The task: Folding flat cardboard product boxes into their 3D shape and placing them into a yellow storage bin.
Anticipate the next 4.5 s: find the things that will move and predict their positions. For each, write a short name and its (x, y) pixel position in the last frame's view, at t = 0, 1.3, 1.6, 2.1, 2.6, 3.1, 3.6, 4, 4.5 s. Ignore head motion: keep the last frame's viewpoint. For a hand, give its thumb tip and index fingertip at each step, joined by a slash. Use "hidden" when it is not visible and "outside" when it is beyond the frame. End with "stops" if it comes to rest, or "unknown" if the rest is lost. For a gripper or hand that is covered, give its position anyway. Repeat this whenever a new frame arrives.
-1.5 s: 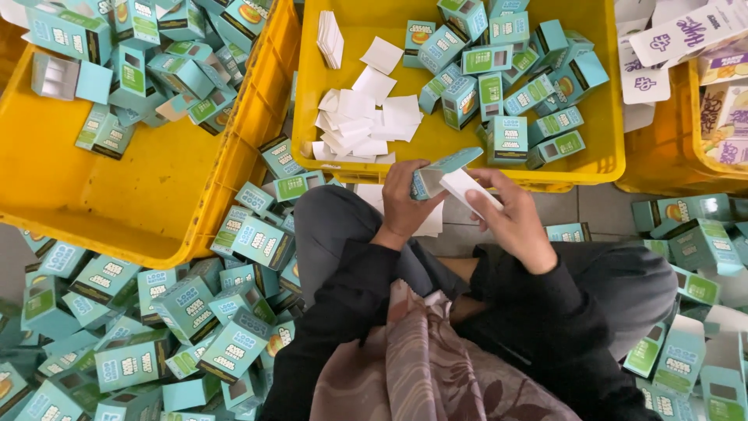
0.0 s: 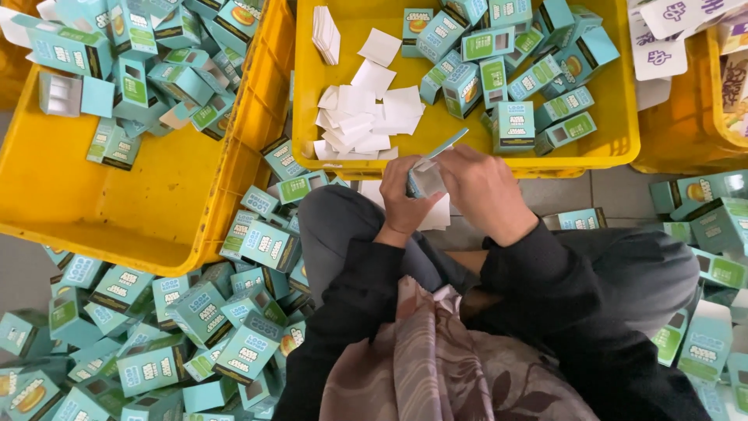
teal cardboard product box: (428, 177) (423, 183) (432, 182) (426, 181) (436, 184) stops
left hand: (447, 181)/(422, 157) (440, 181)/(415, 162) (444, 178)/(427, 165) (438, 177)/(422, 162) (434, 175)/(422, 157) (439, 169)/(424, 157) (441, 168)/(430, 159) (470, 203)/(409, 140) (465, 200)/(405, 138)
right hand: (445, 161)/(434, 164) (437, 189)/(432, 158) (439, 185)/(438, 194) (435, 184)/(432, 182) (457, 174)/(461, 152) (454, 178)/(456, 158) (452, 167)/(460, 152) (449, 161)/(445, 153) (441, 166)/(440, 159)

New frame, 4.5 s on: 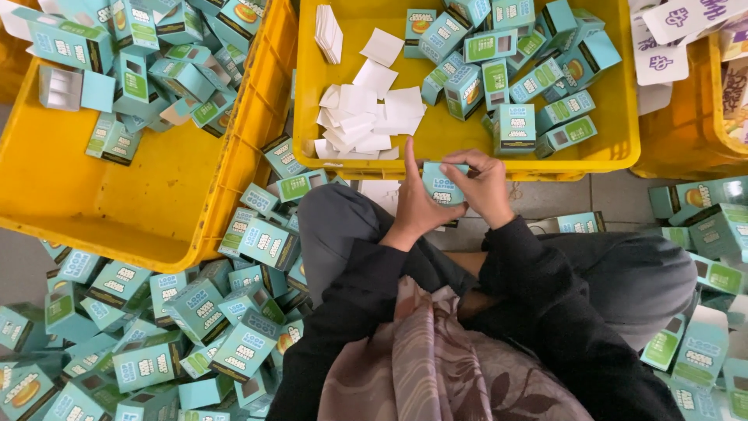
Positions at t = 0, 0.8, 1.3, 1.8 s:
left hand: (468, 202)/(409, 139) (464, 205)/(409, 140) (461, 197)/(404, 143) (463, 203)/(425, 147)
right hand: (444, 167)/(444, 160) (448, 173)/(443, 167) (445, 180)/(444, 164) (462, 173)/(453, 163)

